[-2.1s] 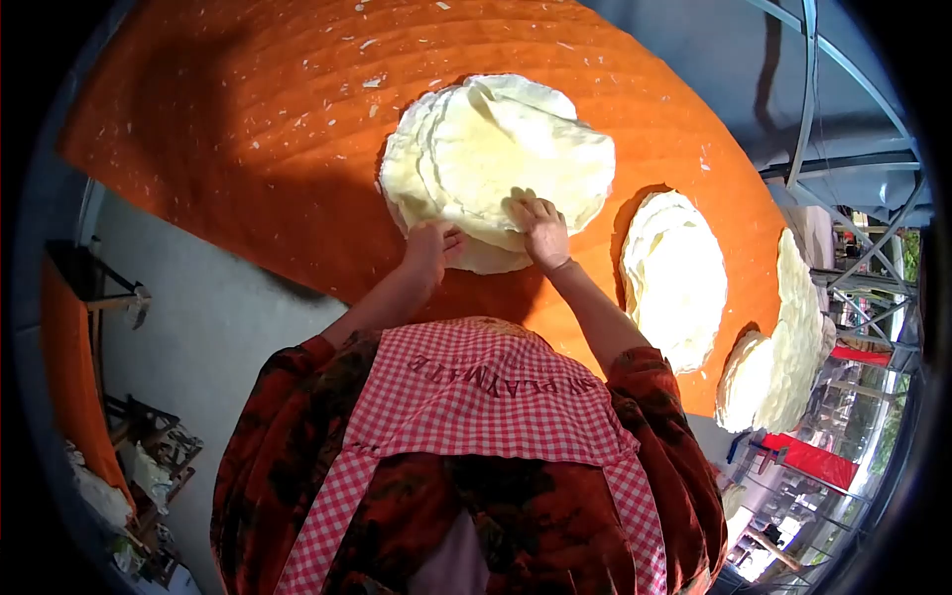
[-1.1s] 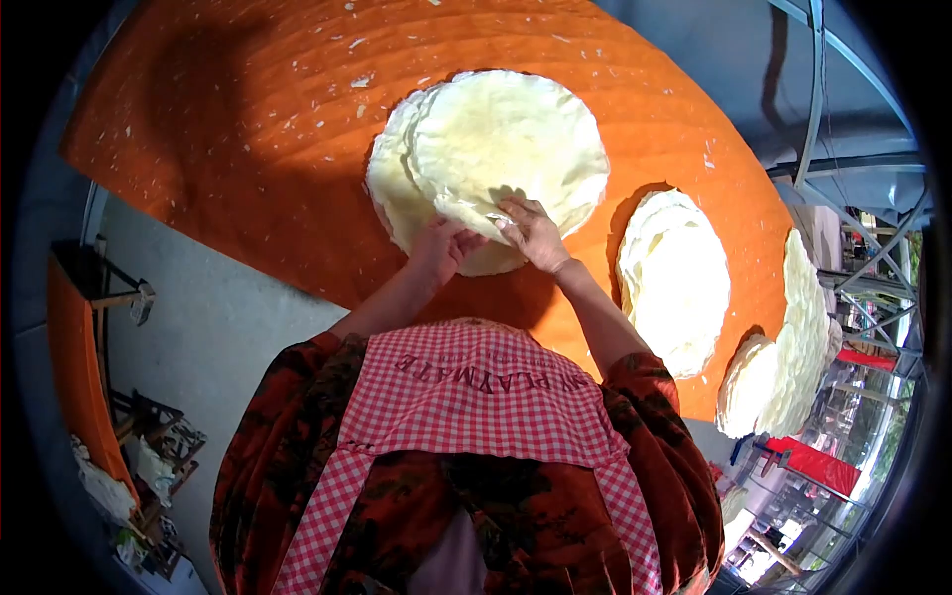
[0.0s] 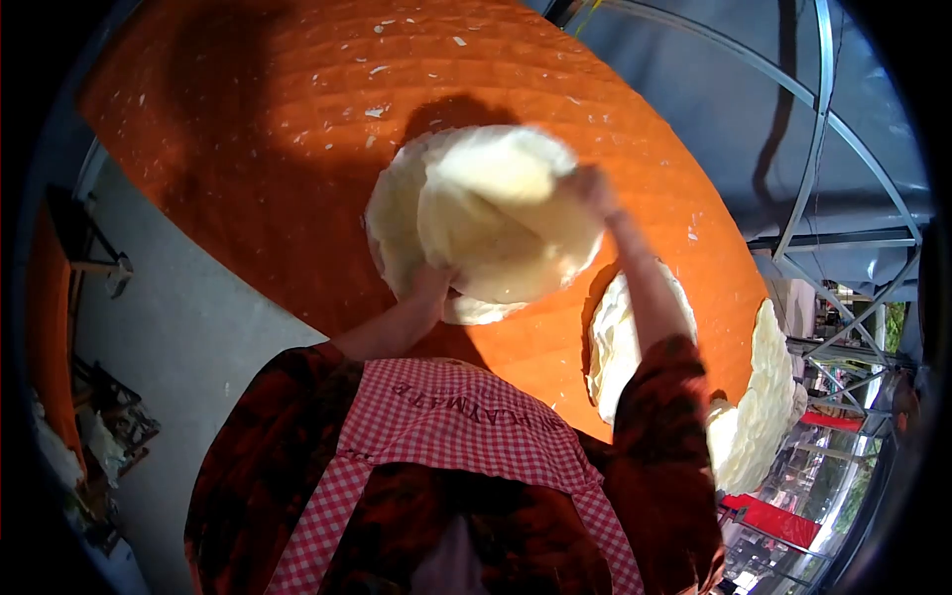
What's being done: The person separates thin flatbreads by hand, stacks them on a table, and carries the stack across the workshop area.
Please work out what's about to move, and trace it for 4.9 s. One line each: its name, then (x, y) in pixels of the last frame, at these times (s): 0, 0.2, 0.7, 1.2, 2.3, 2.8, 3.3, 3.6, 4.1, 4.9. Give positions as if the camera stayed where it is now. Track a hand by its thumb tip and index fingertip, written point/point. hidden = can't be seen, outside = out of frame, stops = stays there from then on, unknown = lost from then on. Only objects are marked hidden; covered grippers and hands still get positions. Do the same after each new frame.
stack of thin flatbreads: (506, 201) (606, 100) (501, 201) (490, 215) (463, 228) (462, 222) (460, 221) (466, 211) (618, 78) (461, 215)
left hand: (456, 265)/(448, 260) (454, 265)/(446, 264) (455, 269)/(454, 259) (455, 269)/(454, 260) (410, 293)/(421, 272) (416, 284)/(416, 261) (413, 265)/(412, 255) (420, 274)/(417, 262) stops
right hand: (558, 186)/(561, 185) (670, 81)/(673, 80) (521, 255)/(510, 242) (475, 289)/(476, 265) (461, 284)/(463, 273) (438, 300)/(453, 270) (423, 307)/(445, 265) (475, 250)/(492, 236) (701, 59)/(707, 56) (454, 277)/(455, 258)

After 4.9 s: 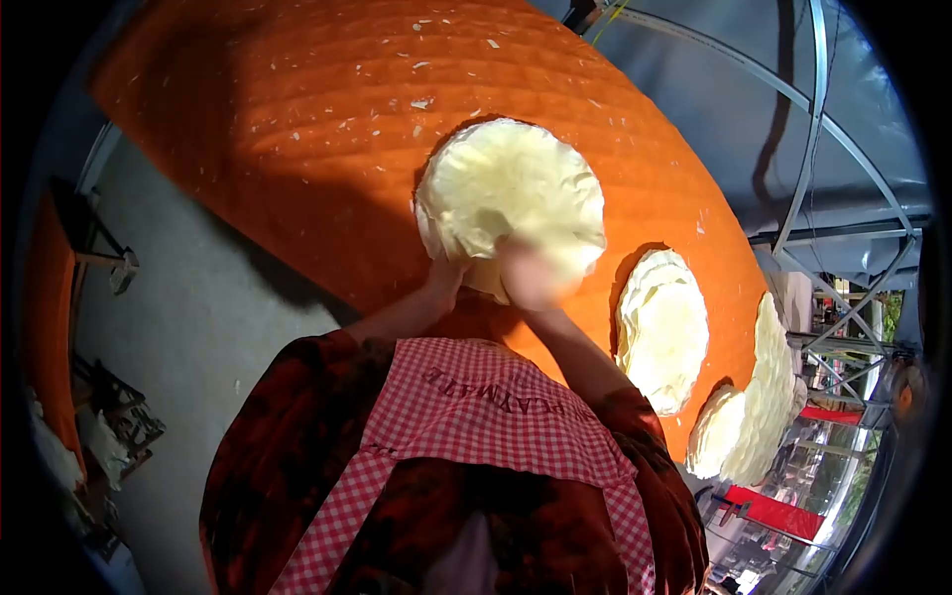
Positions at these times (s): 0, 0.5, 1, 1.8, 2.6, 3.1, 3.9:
stack of thin flatbreads: (510, 201) (511, 185) (512, 205) (522, 194) (512, 237) (519, 237) (650, 437)
left hand: (473, 258)/(465, 244) (455, 251)/(451, 243) (448, 262)/(446, 261) (455, 242)/(459, 232) (438, 243)/(429, 237) (447, 237)/(443, 227) (616, 433)/(617, 395)
right hand: (506, 257)/(507, 239) (562, 207)/(566, 207) (508, 274)/(508, 254) (525, 250)/(517, 238) (583, 266)/(570, 256) (576, 280)/(571, 265) (656, 457)/(673, 439)

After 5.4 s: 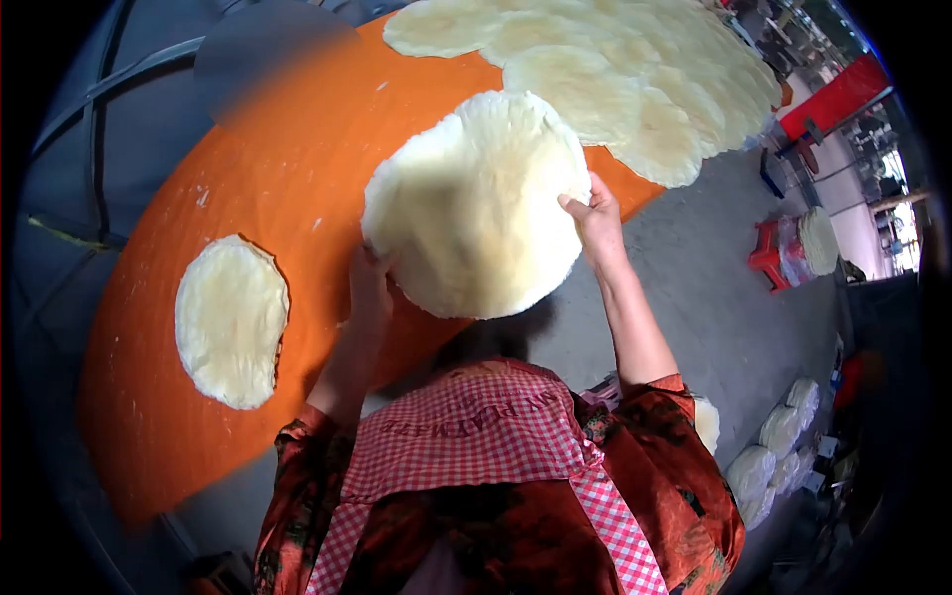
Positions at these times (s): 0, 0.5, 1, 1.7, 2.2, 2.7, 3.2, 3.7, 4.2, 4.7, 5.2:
thin round flatbread: (231, 321) (231, 321) (231, 321) (231, 321) (231, 321) (231, 321) (232, 329) (230, 330) (243, 333) (248, 326) (278, 260)
left hand: (399, 255)/(386, 236) (384, 236)/(374, 223) (390, 198)/(380, 197) (375, 209)/(369, 204) (295, 357)/(291, 360) (229, 407)/(233, 397) (228, 402)/(227, 389) (225, 393)/(221, 386) (202, 396)/(214, 379) (220, 387)/(215, 377) (227, 390)/(228, 388)
right hand: (560, 201)/(560, 177) (559, 213)/(578, 179) (515, 246)/(528, 213) (390, 214)/(384, 180) (338, 235)/(336, 197) (257, 349)/(247, 353) (254, 365)/(238, 366) (242, 396)/(211, 384) (262, 396)/(240, 386) (207, 402)/(212, 373) (236, 224)/(237, 229)

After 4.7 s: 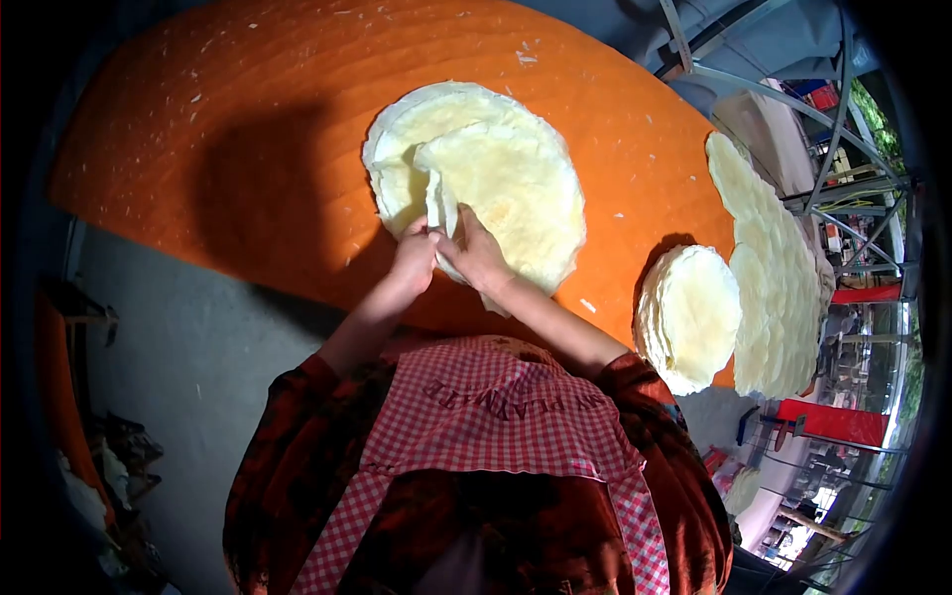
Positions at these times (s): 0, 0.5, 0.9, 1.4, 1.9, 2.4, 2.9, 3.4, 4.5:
thin round flatbread: (503, 208) (556, 190) (660, 137) (493, 196) (529, 116) (544, 79) (504, 205) (620, 225) (690, 323)
left hand: (441, 229)/(447, 215) (409, 228)/(409, 226) (411, 224)/(411, 219) (441, 227)/(432, 210) (420, 216)/(418, 208) (374, 171)/(441, 152) (439, 224)/(433, 215) (592, 197)/(594, 177) (672, 312)/(666, 302)
right hand: (439, 236)/(464, 213) (622, 160)/(625, 168) (656, 105)/(646, 97) (441, 201)/(446, 196) (537, 48)/(540, 43) outside (574, 220)/(579, 215) (725, 250)/(734, 233) (726, 371)/(741, 364)

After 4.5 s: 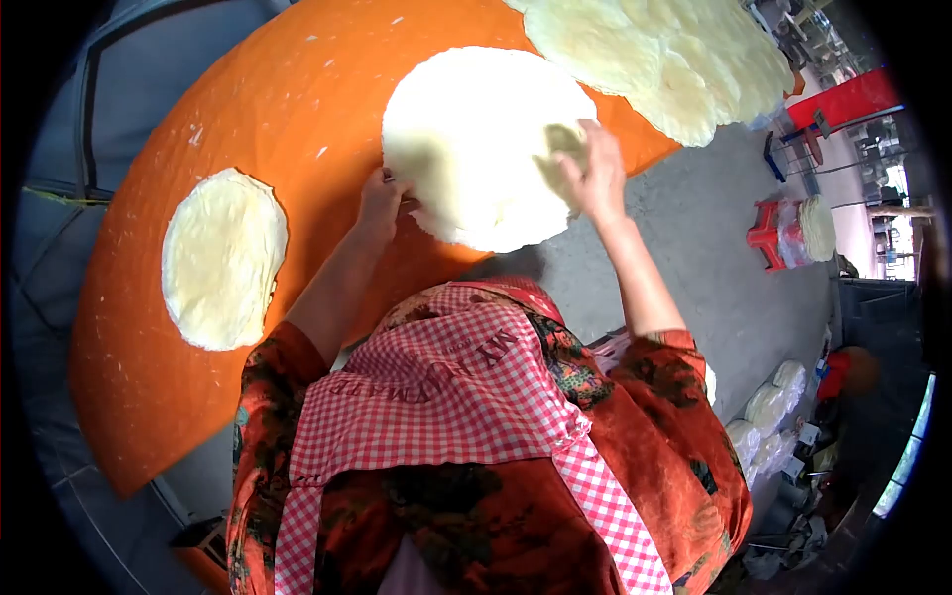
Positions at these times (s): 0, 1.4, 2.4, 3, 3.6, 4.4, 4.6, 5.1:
thin round flatbread: (488, 149) (468, 124) stops
left hand: (413, 179)/(408, 173) (419, 209)/(409, 185) (223, 365)/(226, 358) (216, 332)/(220, 324) (227, 356)/(226, 349) (222, 328)/(224, 324) (218, 330)/(219, 324) (203, 331)/(209, 318)
right hand: (559, 162)/(575, 133) (514, 197)/(503, 163) (231, 319)/(225, 310) (217, 291)/(216, 287) (233, 286)/(222, 291) (224, 287)/(211, 289) (209, 299)/(200, 301) (217, 304)/(204, 295)

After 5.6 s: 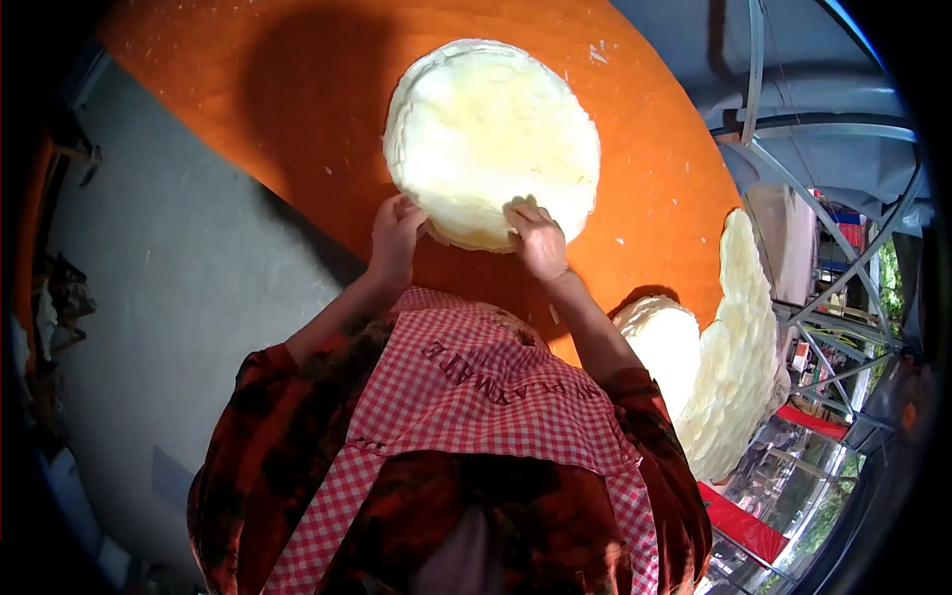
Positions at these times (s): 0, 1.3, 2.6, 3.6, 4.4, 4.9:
thin round flatbread: (492, 146) (496, 150) (489, 162) (529, 198) (733, 378) (668, 393)
left hand: (419, 207)/(415, 196) (443, 241)/(446, 233) (404, 198)/(442, 177) (432, 176)/(453, 176) (742, 315)/(744, 303) (673, 334)/(672, 325)
right hand: (519, 230)/(513, 209) (524, 245)/(520, 210) (516, 232)/(514, 222) (589, 218)/(579, 214) (714, 437)/(719, 430) (641, 436)/(642, 434)

